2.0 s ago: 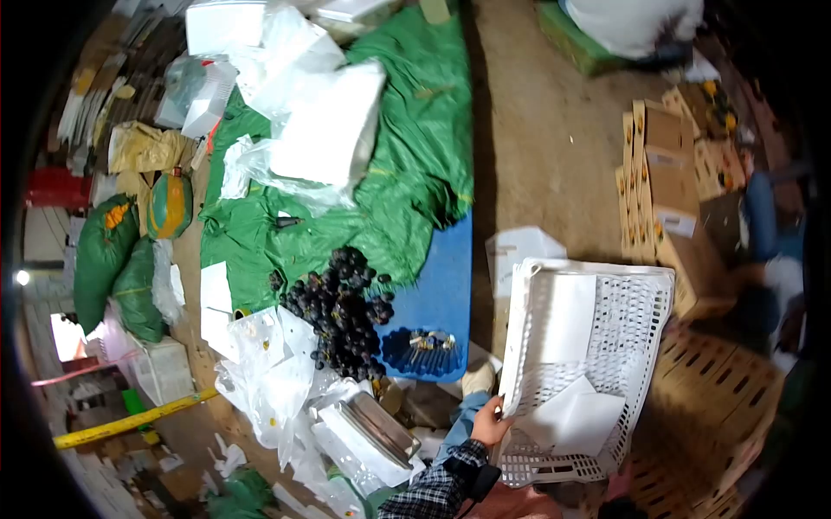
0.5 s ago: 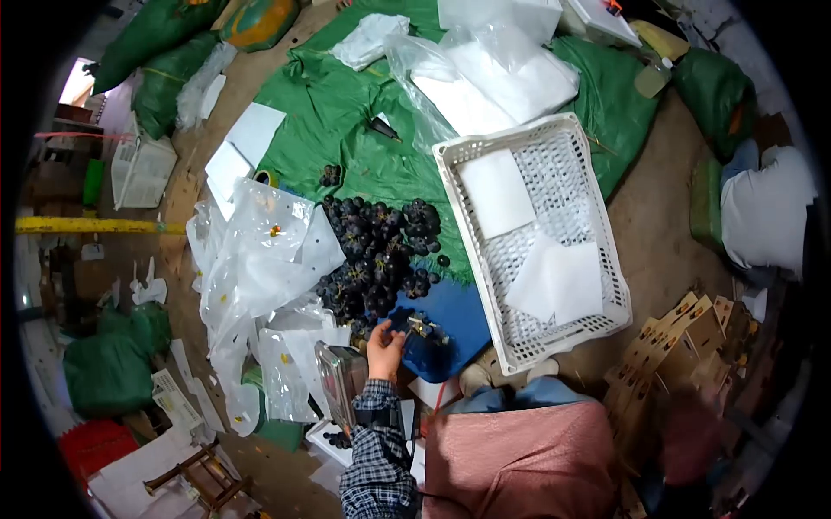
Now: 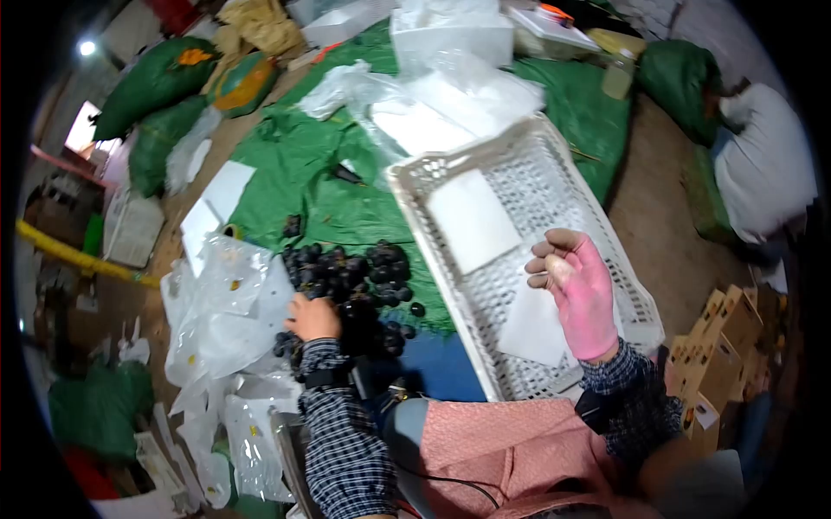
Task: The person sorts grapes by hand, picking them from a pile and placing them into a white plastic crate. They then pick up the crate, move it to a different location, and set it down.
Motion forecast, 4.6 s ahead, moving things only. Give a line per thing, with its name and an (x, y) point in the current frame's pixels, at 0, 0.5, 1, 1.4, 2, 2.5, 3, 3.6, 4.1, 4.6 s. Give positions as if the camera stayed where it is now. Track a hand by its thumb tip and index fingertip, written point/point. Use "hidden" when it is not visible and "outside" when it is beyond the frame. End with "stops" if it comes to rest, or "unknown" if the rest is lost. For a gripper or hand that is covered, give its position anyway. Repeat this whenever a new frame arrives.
small dark grape cluster: (296, 331) (331, 264) (495, 280) hidden hidden hidden (493, 281) stops
dark grape cluster: (387, 263) (387, 263) (387, 263) (387, 263) (383, 260) (360, 238) (517, 235) (521, 252) stops
small dark grape cluster: hidden hidden hidden (293, 346) (293, 348) (296, 330) (521, 322) hidden hidden (500, 320)
small dark grape cluster: hidden hidden (392, 292) (392, 292) (392, 292) (392, 292) (392, 292) (381, 287) (373, 272) (547, 300)
tiny dark grape cluster: hidden hidden hidden hidden hidden hidden hidden hidden (306, 360) (296, 343)
left hand: (332, 306)/(328, 305) (360, 272)/(362, 266) (467, 278)/(466, 265) (313, 320)/(304, 319) (306, 322)/(303, 324) (299, 319)/(296, 325) (519, 312)/(518, 311) (334, 353)/(298, 347) (298, 351)/(291, 356) (291, 328)/(290, 331)
right hand: (553, 264)/(549, 239) (616, 293)/(612, 276) (565, 314)/(556, 284) (377, 247)/(370, 238) (386, 252)/(388, 246) (362, 234)/(370, 227) (530, 223)/(532, 216) (381, 293)/(365, 267) (364, 296)/(366, 255) (538, 320)/(546, 279)

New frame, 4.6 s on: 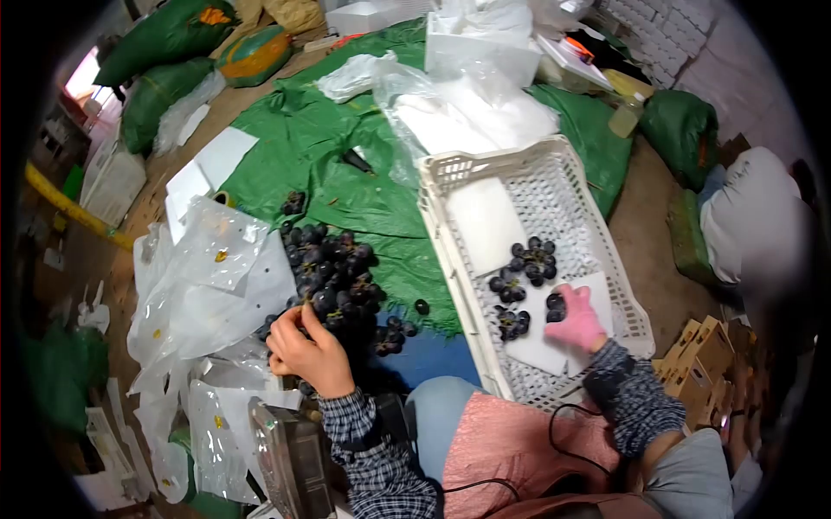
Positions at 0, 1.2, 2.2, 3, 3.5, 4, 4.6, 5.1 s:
tiny dark grape cluster: (296, 327) hidden (518, 361) stops
small dark grape cluster: (392, 335) (375, 330) (589, 318) hidden hidden (593, 341) stops
small dark grape cluster: hidden (317, 383) (555, 345) hidden hidden (552, 356) stops
single dark grape: (422, 306) (422, 306) (422, 306) (422, 306) (409, 305) (584, 290) hidden hidden
small dark grape cluster: hidden hidden hidden hidden hidden (292, 381) (274, 364) (260, 331)
left hand: (306, 306)/(302, 310) (336, 378)/(304, 374) (562, 365)/(576, 336) (355, 366)/(317, 361) (354, 356)/(312, 350) (312, 363)/(290, 379) (273, 355)/(270, 354) (266, 324)/(252, 326)
right hand: (549, 325)/(557, 287) (385, 344)/(376, 344) (590, 337)/(587, 300) (452, 378)/(448, 379) (416, 313)/(410, 303) (583, 298)/(584, 283) (373, 342)/(356, 309) (359, 328)/(351, 302)

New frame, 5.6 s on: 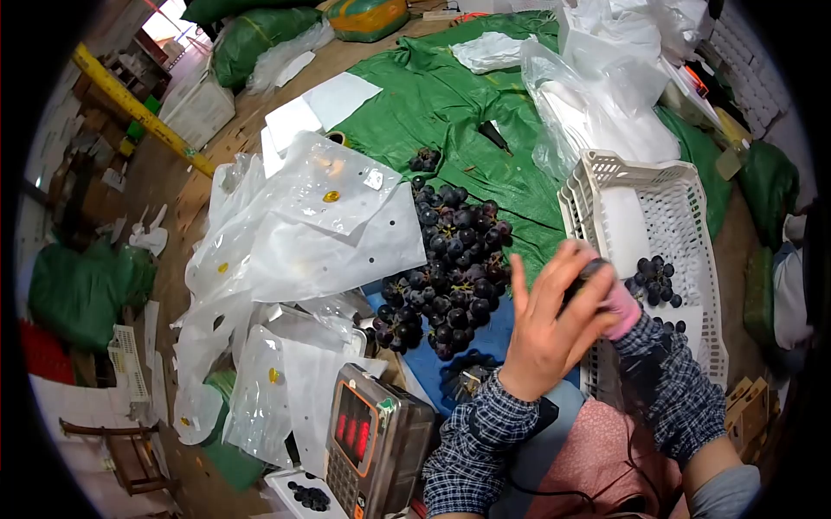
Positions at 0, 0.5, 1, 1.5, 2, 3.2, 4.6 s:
small dark grape cluster: (591, 275) (698, 275) (683, 292) stops
dark grape cluster: hidden (381, 321) (390, 326) (641, 299) (655, 242) (636, 250) (636, 250)
small dark grape cluster: hidden hidden hidden hidden (501, 269) (557, 216) (625, 208)
dark grape cluster: hidden hidden hidden hidden hidden (455, 299) (443, 324)
left hand: (597, 307)/(594, 267) (386, 322)/(382, 320) (406, 327)/(398, 326) (643, 345)/(644, 298) (493, 318)/(471, 285) (494, 309)/(472, 294) (466, 341)/(434, 315)
right hand: (583, 298)/(562, 234) (696, 279)/(702, 254) (690, 294)/(704, 258) (680, 268)/(630, 259) (657, 227)/(655, 224) (586, 210)/(581, 213) (492, 304)/(482, 294)

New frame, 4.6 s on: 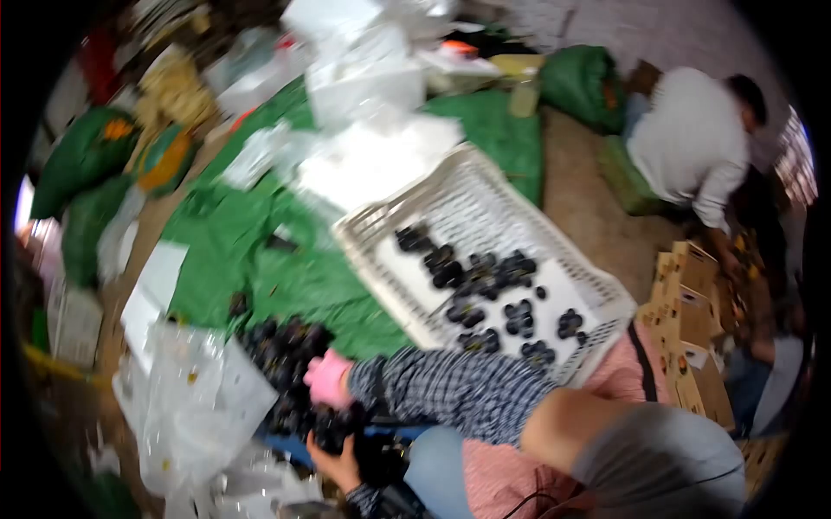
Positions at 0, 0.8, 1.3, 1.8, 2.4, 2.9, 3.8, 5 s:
dark grape cluster: (309, 374) (476, 221) hidden hidden (492, 229) stops
dark grape cluster: (332, 426) (337, 438) (477, 231) (457, 228) stops
small dark grape cluster: hidden hidden hidden (258, 374) (404, 255) (404, 276) stops
small dark grape cluster: hidden hidden hidden hidden hidden (285, 406) (442, 291) (470, 314)
left hand: (349, 433)/(312, 428) (359, 436)/(332, 436) (343, 349)/(294, 340) (269, 358)/(267, 363) (412, 245)/(402, 249) (285, 367)/(282, 371) (449, 291)/(445, 287) (312, 394)/(281, 387)
right hand: (338, 401)/(328, 397) (494, 214)/(493, 207) (478, 199)/(459, 206) (457, 222)/(459, 194) (536, 277)/(523, 267) (555, 293)/(544, 281) (563, 294)/(553, 289) (543, 299)/(527, 291)

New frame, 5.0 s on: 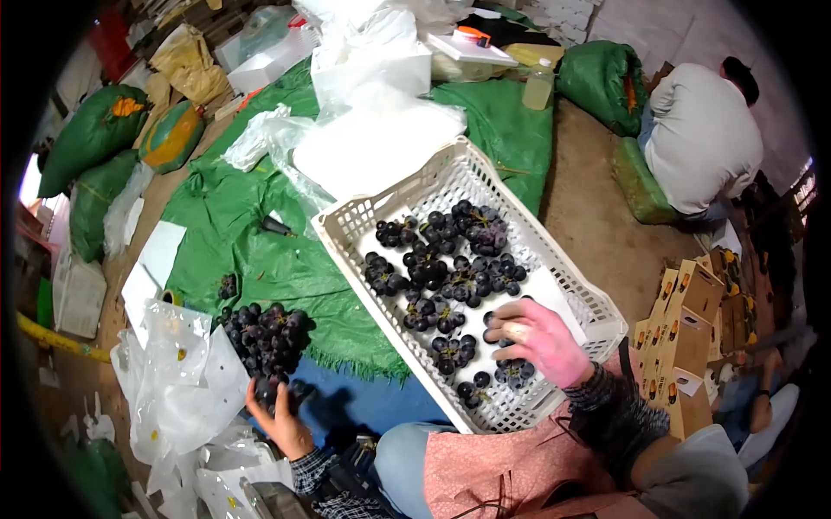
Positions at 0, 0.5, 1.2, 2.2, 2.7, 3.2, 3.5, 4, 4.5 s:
dark grape cluster: (275, 393) (391, 234) (390, 242) stops
large dark grape bunch: (270, 331) (270, 331) (260, 320) (382, 235) (444, 180) stops
dark grape bunch: hidden hidden hidden hidden (244, 332) (244, 332) (246, 319) (233, 326) (256, 315)
left hand: (281, 384)/(254, 375) (320, 276)/(279, 260) (278, 320)/(269, 312) (352, 212)/(347, 204) (436, 175)/(433, 170) (277, 263)/(262, 250) (270, 327)/(242, 294) (255, 335)/(242, 310) (246, 301)/(234, 288)
right hand: (511, 323)/(497, 309) (389, 208)/(377, 215) (460, 268)/(454, 243) (511, 262)/(507, 249) (524, 249)/(526, 232) (516, 255)/(513, 241) (524, 277)/(520, 254) (541, 314)/(536, 295) (553, 319)/(550, 297)

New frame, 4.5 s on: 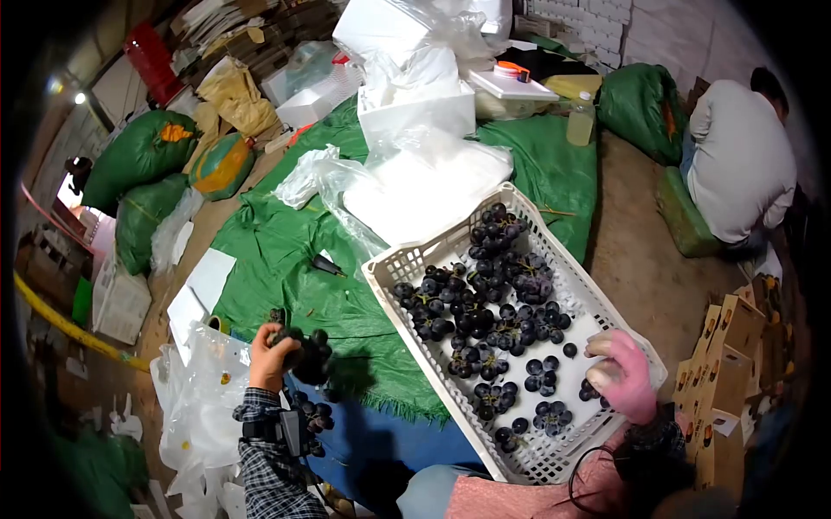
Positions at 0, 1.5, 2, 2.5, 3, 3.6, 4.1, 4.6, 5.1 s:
dark grape bunch: (303, 353) (467, 252) stops
tiny dark grape cluster: (277, 317) (277, 316) (408, 272) hidden hidden hidden hidden hidden hidden
purple grape cluster: (313, 420) (313, 420) (313, 420) (313, 420) (313, 420) (313, 412) (312, 415) (362, 365) (531, 371)
clear plastic bag with yellow sticker: (223, 378) (223, 378) (223, 378) (223, 378) (208, 388) (229, 386) stops
left hand: (294, 340)/(283, 327) (278, 320)/(278, 314) (402, 262)/(406, 257) (295, 358)/(290, 352) (288, 437)/(273, 398) (319, 432)/(305, 394) (318, 427)/(310, 398) (372, 375)/(366, 341) (380, 355)/(364, 330)
right hand: (591, 374)/(588, 352) (610, 398)/(641, 369) (619, 397)/(643, 372) (616, 396)/(643, 371) (618, 393)/(643, 372) (618, 394)/(643, 372) (616, 397)/(638, 375) (614, 398)/(638, 377) (618, 392)/(640, 371)

